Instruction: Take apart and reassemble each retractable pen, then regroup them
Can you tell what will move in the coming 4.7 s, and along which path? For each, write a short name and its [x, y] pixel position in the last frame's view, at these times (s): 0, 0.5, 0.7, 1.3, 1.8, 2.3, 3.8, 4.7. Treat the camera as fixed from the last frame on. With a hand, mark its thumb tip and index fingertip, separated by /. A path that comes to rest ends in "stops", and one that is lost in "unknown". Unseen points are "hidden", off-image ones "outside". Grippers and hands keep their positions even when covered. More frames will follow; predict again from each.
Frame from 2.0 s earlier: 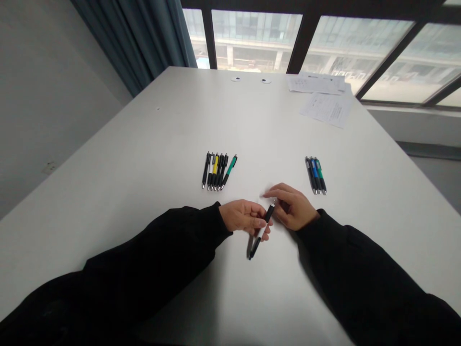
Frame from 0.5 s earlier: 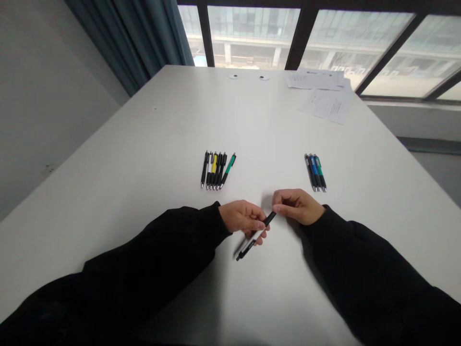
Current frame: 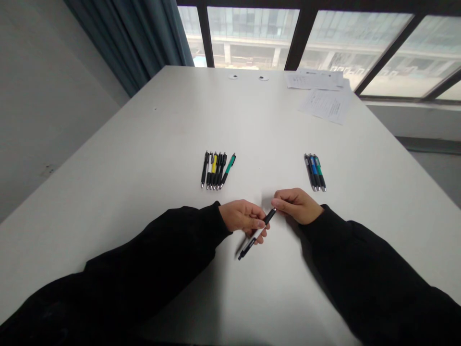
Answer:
white pen with black grip: [257, 234] [258, 232] [257, 233] [256, 233] [258, 193] [273, 201] [305, 170] [304, 170]
left hand: [267, 226]/[267, 229] [268, 227]/[267, 228] [268, 226]/[267, 228] [267, 226]/[267, 229] [257, 189]/[254, 189] [273, 216]/[268, 204] [263, 193]/[256, 194] [262, 195]/[256, 198]
right hand: [273, 202]/[279, 213] [275, 197]/[274, 213] [272, 205]/[280, 214] [271, 204]/[282, 215] [275, 201]/[276, 196] [288, 171]/[276, 187] [300, 189]/[304, 194] [301, 187]/[307, 195]

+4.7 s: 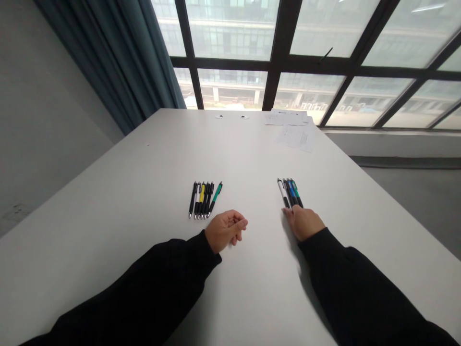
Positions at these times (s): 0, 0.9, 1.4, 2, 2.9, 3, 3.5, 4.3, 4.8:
green pen with black grip: [215, 197] [215, 197] [215, 196] [257, 224] [255, 216] [255, 216] [254, 217] [260, 225] [240, 230]
left hand: [249, 221]/[244, 225] [220, 205]/[215, 204] [218, 205]/[212, 205] [245, 228]/[243, 225] [239, 214]/[236, 215] [239, 214]/[236, 216] [238, 212]/[236, 222] [247, 228]/[250, 237] [264, 249]/[257, 240]
right hand: [286, 210]/[293, 217] [280, 212]/[288, 220] [276, 214]/[285, 222] [275, 223]/[272, 217] [280, 217]/[280, 220] [280, 217]/[281, 221] [281, 216]/[283, 227] [282, 212]/[286, 231] [270, 230]/[271, 251]

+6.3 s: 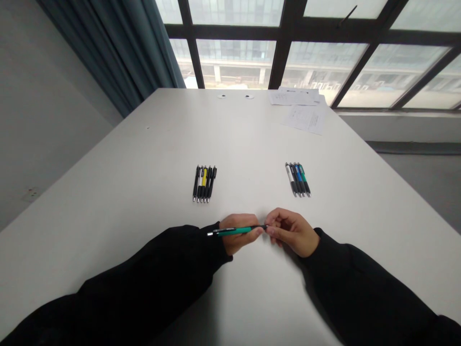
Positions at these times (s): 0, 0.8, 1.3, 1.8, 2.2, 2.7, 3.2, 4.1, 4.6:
green pen with black grip: [238, 231] [236, 227] [234, 226] [233, 221] [233, 216] [233, 213] [230, 214] [231, 213] [225, 208]
silver pen tip cone: [266, 227] [265, 225] [263, 229] [265, 229] [265, 225] [265, 225] [265, 217] [264, 209] [264, 209]
small pen spring: hidden hidden hidden hidden hidden hidden hidden [265, 224] [263, 212]
left hand: [263, 229]/[255, 237] [262, 227]/[261, 233] [262, 225]/[259, 240] [259, 218]/[258, 238] [258, 214]/[259, 228] [266, 217]/[260, 232] [263, 220]/[261, 231] [262, 219]/[259, 227] [253, 209]/[252, 221]
right hand: [266, 227]/[268, 226] [267, 226]/[266, 226] [265, 230]/[263, 230] [265, 232]/[268, 229] [265, 230]/[267, 226] [264, 233]/[265, 227] [269, 220]/[264, 219] [270, 227]/[268, 227] [269, 214]/[265, 216]

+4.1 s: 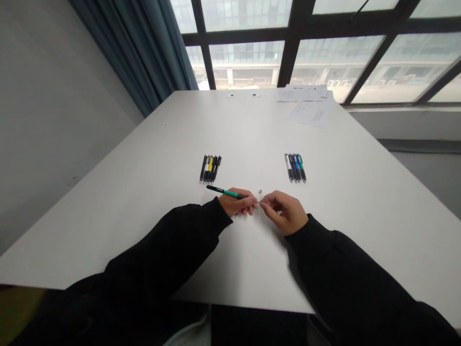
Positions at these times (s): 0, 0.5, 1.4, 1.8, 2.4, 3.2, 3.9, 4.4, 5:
green pen with black grip: [230, 193] [226, 189] [227, 190] [231, 192] [223, 184] [224, 184] [239, 198] [243, 202] [258, 200]
thin ink refill: hidden [254, 194] [256, 195] [259, 197] [270, 189] [265, 197] [257, 193] stops
left hand: [257, 198]/[255, 207] [250, 190]/[249, 201] [252, 190]/[251, 202] [258, 192]/[257, 204] [246, 178]/[246, 192] [246, 178]/[246, 192] [257, 195]/[263, 215] [263, 203]/[264, 221] [244, 203]/[245, 200]
right hand: [264, 205]/[263, 206] [266, 198]/[263, 200] [267, 196]/[266, 195] [265, 201]/[263, 198] [286, 192]/[288, 195] [279, 201]/[280, 202] [267, 216]/[263, 201] [270, 208]/[263, 203] [280, 201]/[276, 200]

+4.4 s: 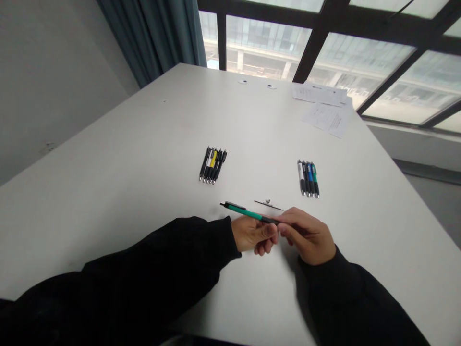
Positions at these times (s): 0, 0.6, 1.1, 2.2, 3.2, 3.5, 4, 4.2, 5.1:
green pen with black grip: [249, 213] [263, 210] [263, 209] [265, 206] [269, 250] [269, 245] [264, 251] [263, 255] [261, 254]
thin ink refill: [268, 205] [268, 205] [268, 205] [268, 205] [268, 205] [267, 208] [286, 209] [306, 217] [297, 224]
left hand: [276, 223]/[270, 238] [246, 211]/[247, 207] [246, 205]/[249, 202] [244, 201]/[245, 198] [278, 247]/[279, 240] [275, 248]/[274, 239] [268, 257]/[269, 245] [267, 261]/[269, 247] [269, 258]/[269, 247]
right hand: [280, 226]/[273, 219] [288, 216]/[283, 213] [285, 217]/[282, 214] [288, 216]/[285, 211] [289, 224]/[285, 215] [282, 216]/[278, 213] [304, 214]/[302, 210] [322, 207]/[316, 207] [314, 207]/[313, 215]

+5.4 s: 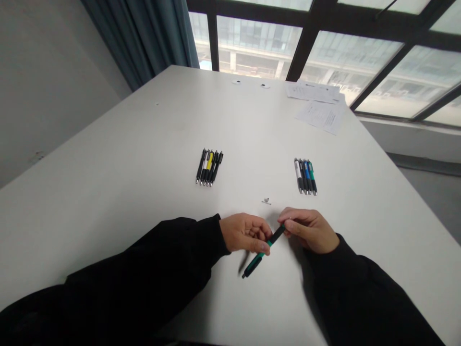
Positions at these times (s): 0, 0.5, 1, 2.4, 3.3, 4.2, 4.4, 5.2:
green pen with black grip: [264, 250] [264, 250] [264, 248] [264, 241] [260, 222] [262, 254] [261, 256] [260, 257]
small pen spring: [267, 203] [267, 203] [267, 203] [267, 203] hidden [291, 218] [291, 226] [288, 229]
left hand: [271, 255]/[271, 243] [272, 254]/[271, 242] [273, 251]/[270, 239] [266, 243]/[271, 239] [263, 228]/[269, 222] [268, 254]/[277, 258] stops
right hand: [286, 223]/[281, 221] [288, 222]/[289, 226] [287, 219]/[287, 222] [295, 250]/[292, 258] [274, 205]/[275, 201] [301, 218]/[298, 216] [301, 218]/[297, 217] [292, 226]/[290, 223]

